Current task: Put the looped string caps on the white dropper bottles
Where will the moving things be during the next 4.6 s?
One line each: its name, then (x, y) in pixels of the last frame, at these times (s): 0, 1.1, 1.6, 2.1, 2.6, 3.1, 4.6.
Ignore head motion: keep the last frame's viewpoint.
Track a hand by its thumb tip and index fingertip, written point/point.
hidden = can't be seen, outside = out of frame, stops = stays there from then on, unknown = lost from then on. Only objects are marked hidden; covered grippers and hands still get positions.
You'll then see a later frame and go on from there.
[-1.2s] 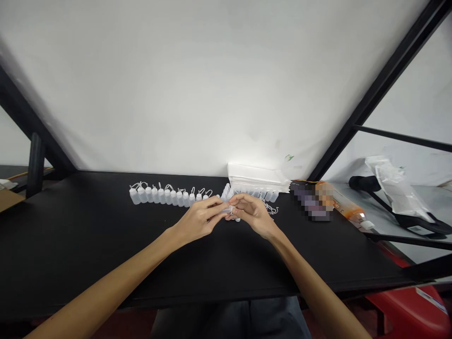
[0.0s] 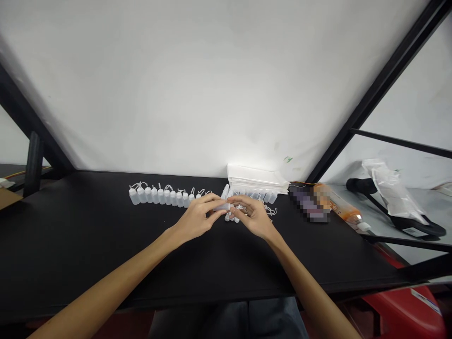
white dropper bottle: (222, 207) (220, 208) (217, 207) (217, 212) (220, 224) (222, 222) (224, 213)
white cap with string loop: (231, 206) hidden hidden hidden hidden (239, 215) (233, 210)
left hand: (224, 209)/(231, 204) (225, 202)/(230, 202) (221, 199)/(224, 204) (221, 200)/(222, 209) (218, 216)/(221, 225) (222, 217)/(226, 227) (226, 215)/(236, 207)
right hand: (230, 209)/(226, 202) (237, 202)/(234, 203) (228, 215)/(219, 215) (237, 215)/(233, 216) (241, 216)/(238, 220) (241, 216)/(239, 220) (233, 203)/(233, 212)

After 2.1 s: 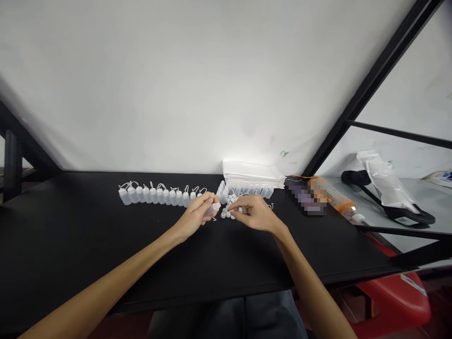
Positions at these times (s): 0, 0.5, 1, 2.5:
white dropper bottle: (211, 210) (215, 222) (217, 220) (219, 210)
left hand: (215, 198)/(217, 207) (213, 214)/(216, 222) (218, 215)/(222, 225) (221, 213)/(231, 204)
right hand: (232, 212)/(228, 213) (237, 212)/(234, 217) (236, 212)/(234, 217) (228, 200)/(228, 209)

